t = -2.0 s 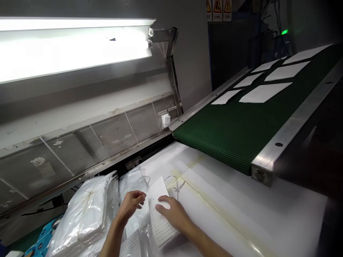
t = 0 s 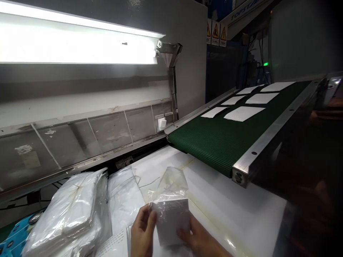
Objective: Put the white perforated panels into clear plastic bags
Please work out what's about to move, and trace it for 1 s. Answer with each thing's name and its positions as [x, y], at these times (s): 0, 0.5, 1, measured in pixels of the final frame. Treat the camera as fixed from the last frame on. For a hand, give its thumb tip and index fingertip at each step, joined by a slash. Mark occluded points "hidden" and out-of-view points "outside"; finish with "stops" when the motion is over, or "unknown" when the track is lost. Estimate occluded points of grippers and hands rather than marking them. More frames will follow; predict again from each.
clear plastic bag: [170, 205] [170, 209] [164, 203]
left hand: [153, 212]/[155, 205] [166, 225]/[152, 207] [169, 226]/[162, 216]
right hand: [180, 231]/[175, 207] [184, 216]/[176, 204] [179, 218]/[173, 204]

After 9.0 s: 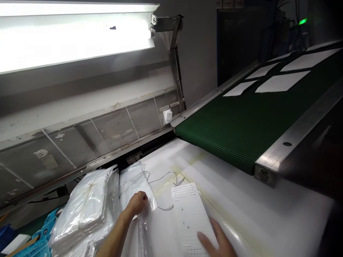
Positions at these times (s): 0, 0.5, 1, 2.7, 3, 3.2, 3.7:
white perforated panel: hidden [186, 219] [164, 212] [185, 240] [187, 246] stops
clear plastic bag: [138, 191] [137, 198] [158, 230] [180, 226] [182, 230] [181, 231] [183, 233]
left hand: [149, 199]/[146, 203] [138, 184]/[138, 188] [161, 204]/[165, 206] [158, 224]/[160, 217] [156, 221]/[151, 220] [162, 224]/[151, 212] [166, 231]/[153, 211]

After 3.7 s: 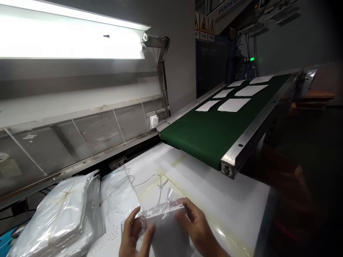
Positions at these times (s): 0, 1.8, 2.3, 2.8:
white perforated panel: [169, 233] [173, 239] [166, 236] [165, 240]
clear plastic bag: [166, 221] [171, 232] [166, 233] [166, 235]
right hand: [179, 211]/[175, 210] [180, 237]/[175, 208] outside/[177, 237] [176, 246]/[172, 238]

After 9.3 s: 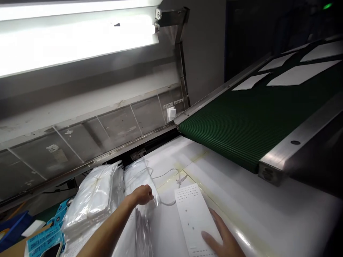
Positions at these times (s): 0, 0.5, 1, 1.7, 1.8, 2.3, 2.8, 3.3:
white perforated panel: [197, 222] [196, 220] [195, 218] [166, 209] [167, 213] [163, 206] [157, 201] [176, 190]
clear plastic bag: [139, 184] [140, 183] [141, 184] [138, 183] [139, 183] [137, 184] [135, 185] [161, 205]
left hand: [155, 197]/[152, 200] [155, 200]/[151, 202] [150, 196]/[148, 196] [147, 198]/[145, 199] [145, 198]/[144, 199] [139, 190]/[140, 191] [138, 179]/[136, 183] [171, 180]/[169, 184]

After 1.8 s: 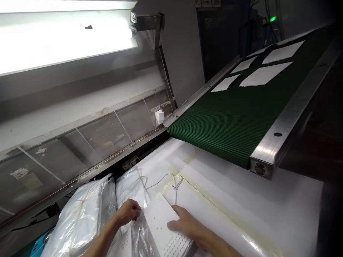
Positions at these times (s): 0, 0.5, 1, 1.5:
white perforated panel: [166, 228] [161, 221] [154, 217] [172, 202]
clear plastic bag: [132, 196] [130, 199] [127, 201] [158, 223]
left hand: [140, 213]/[139, 215] [133, 206]/[134, 207] [130, 194]/[129, 198] [166, 190]/[164, 196]
right hand: [171, 225]/[169, 207] [166, 219]/[166, 200] [159, 212]/[161, 194] [173, 201]/[172, 192]

